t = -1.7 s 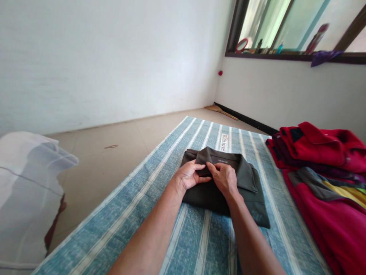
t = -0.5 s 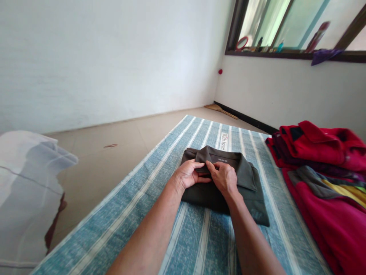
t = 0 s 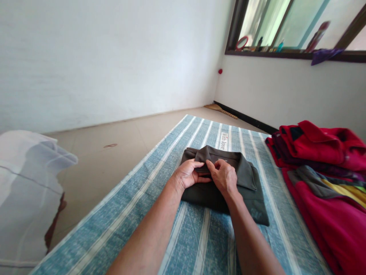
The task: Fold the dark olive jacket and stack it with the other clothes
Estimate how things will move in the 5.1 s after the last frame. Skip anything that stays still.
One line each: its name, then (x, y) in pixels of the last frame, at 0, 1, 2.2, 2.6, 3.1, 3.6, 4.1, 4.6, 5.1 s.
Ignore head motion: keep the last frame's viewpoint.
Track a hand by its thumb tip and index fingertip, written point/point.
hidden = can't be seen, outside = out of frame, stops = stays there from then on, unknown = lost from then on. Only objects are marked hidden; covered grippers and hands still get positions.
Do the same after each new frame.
left hand: (206, 165)/(207, 161) (206, 167)/(209, 163) (208, 164)/(208, 161) (207, 164)/(208, 161) (207, 165)/(207, 160) (207, 166)/(207, 160) (208, 168)/(209, 161) (201, 161)/(198, 153) (206, 159)/(215, 162)

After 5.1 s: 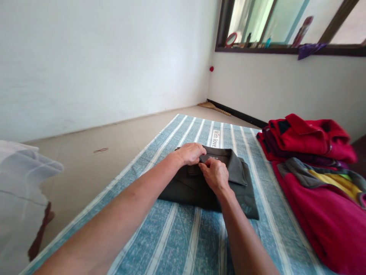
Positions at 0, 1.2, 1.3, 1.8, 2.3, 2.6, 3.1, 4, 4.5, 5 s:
left hand: (196, 159)/(205, 161) (196, 162)/(200, 166) (196, 162)/(200, 166) (195, 163)/(200, 167) (195, 163)/(200, 167) (194, 164)/(206, 157) (192, 172)/(196, 165) (193, 176)/(197, 171) (218, 175)/(219, 174) (214, 173)/(217, 175)
right hand: (202, 164)/(204, 169) (204, 164)/(201, 165) (203, 164)/(201, 166) (203, 166)/(201, 167) (204, 169)/(201, 167) (200, 170)/(203, 165) (218, 155)/(218, 160) (233, 181)/(230, 183) (233, 178)/(231, 184) (230, 178)/(229, 184)

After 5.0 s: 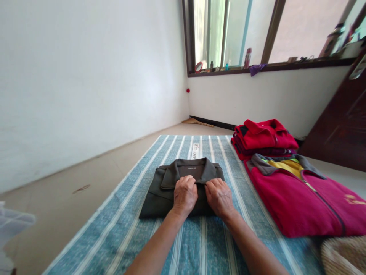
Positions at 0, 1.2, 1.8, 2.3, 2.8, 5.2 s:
left hand: (193, 184)/(196, 185) (172, 190)/(174, 187) (169, 191)/(171, 188) (171, 193)/(175, 189) (175, 194)/(179, 190) unknown
right hand: (207, 185)/(208, 191) (207, 187)/(206, 190) (212, 185)/(211, 189) (212, 185)/(211, 189) (221, 179)/(220, 181) (219, 174)/(222, 175)

